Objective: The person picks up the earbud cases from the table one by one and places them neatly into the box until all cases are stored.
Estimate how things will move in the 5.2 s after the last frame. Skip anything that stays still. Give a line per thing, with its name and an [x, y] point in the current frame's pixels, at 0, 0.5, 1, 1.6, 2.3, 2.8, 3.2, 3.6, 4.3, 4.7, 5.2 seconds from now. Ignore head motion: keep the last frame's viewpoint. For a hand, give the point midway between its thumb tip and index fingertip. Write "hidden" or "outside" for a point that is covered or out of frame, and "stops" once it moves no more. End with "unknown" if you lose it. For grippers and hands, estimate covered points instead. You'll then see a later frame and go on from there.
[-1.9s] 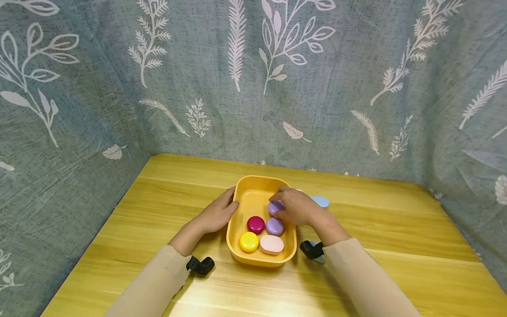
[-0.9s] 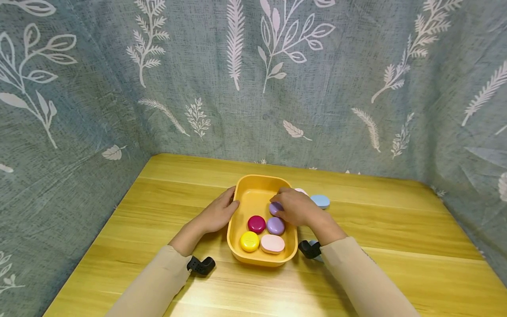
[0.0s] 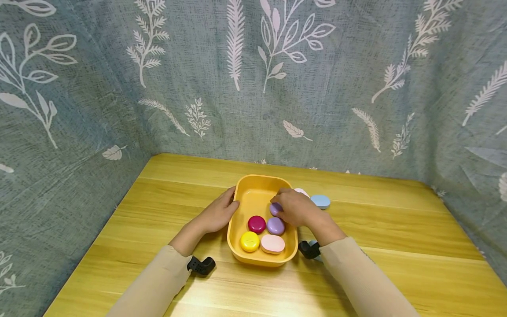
oval light blue earbud case: [318, 251] [318, 251] [318, 251] [318, 251] [318, 251] [318, 251] [318, 251] [318, 251] [319, 249] [317, 244] [316, 236]
right hand: [278, 207] [278, 206] [283, 206] [289, 208] [300, 214] [309, 224] [312, 236] [314, 246] [315, 248] [314, 242] [313, 233]

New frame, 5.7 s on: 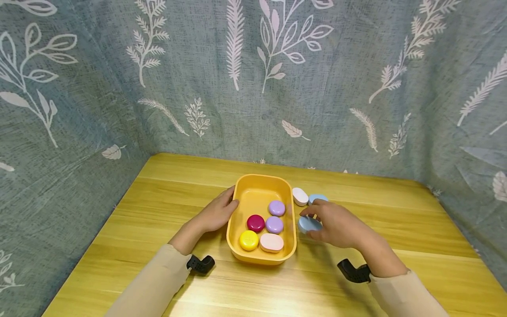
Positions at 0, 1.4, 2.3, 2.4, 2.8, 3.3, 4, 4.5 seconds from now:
oval light blue earbud case: [311, 225] [298, 209] [283, 203] [282, 202] [275, 201] [271, 200] [264, 201] [261, 201]
right hand: [308, 222] [296, 208] [283, 202] [281, 202] [276, 200] [271, 199] [264, 200] [261, 200]

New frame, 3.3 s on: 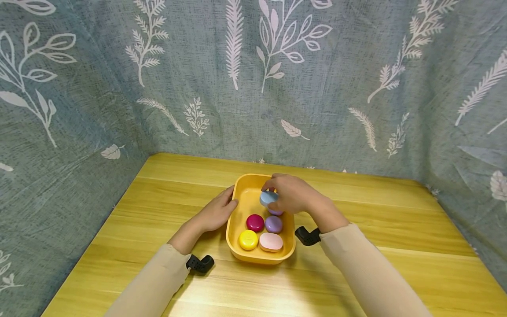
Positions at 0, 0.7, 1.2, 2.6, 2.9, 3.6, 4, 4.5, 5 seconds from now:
oval light blue earbud case: [270, 199] [264, 200] [261, 201] [258, 206] stops
right hand: [271, 198] [264, 200] [260, 200] [258, 204] [258, 204] [259, 204] [260, 200] [265, 197] [275, 193]

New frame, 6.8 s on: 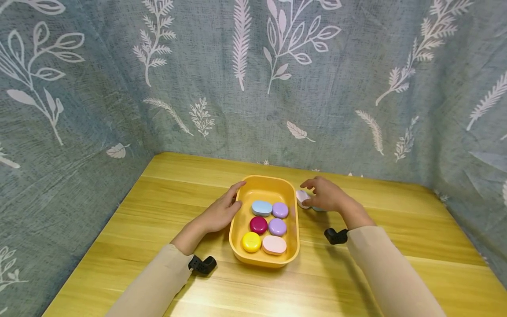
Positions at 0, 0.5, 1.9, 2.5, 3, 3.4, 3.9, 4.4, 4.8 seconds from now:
oval white earbud case: [303, 199] [303, 197] [304, 193] [305, 190] [306, 188] [305, 186] [301, 183] [292, 184] [286, 186]
right hand: [305, 193] [302, 196] [303, 192] [305, 189] [306, 187] [304, 185] [301, 182] [291, 184] [286, 186]

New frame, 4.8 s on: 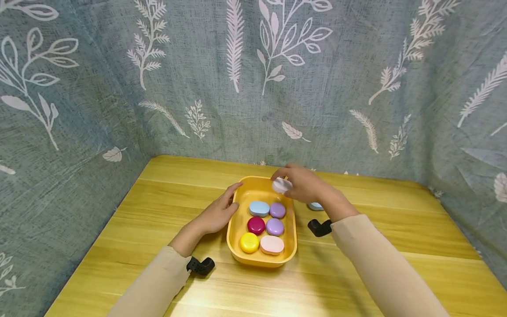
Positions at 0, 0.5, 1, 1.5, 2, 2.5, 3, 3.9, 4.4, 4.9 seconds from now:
oval white earbud case: [282, 186] [280, 189] [276, 192] [274, 194] stops
right hand: [283, 185] [280, 189] [276, 191] [276, 194] [277, 194] [276, 195] [275, 197] [278, 197] [278, 192] [285, 187]

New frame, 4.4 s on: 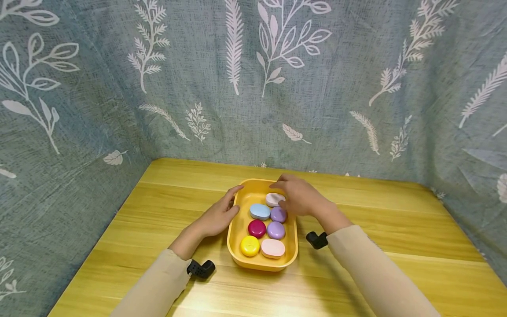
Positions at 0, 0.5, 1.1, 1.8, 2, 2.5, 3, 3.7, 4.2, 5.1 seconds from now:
right hand: [279, 194] [285, 189] [296, 187] [306, 192] [308, 195] [314, 200] [315, 203] [314, 202] [314, 201] [310, 196]

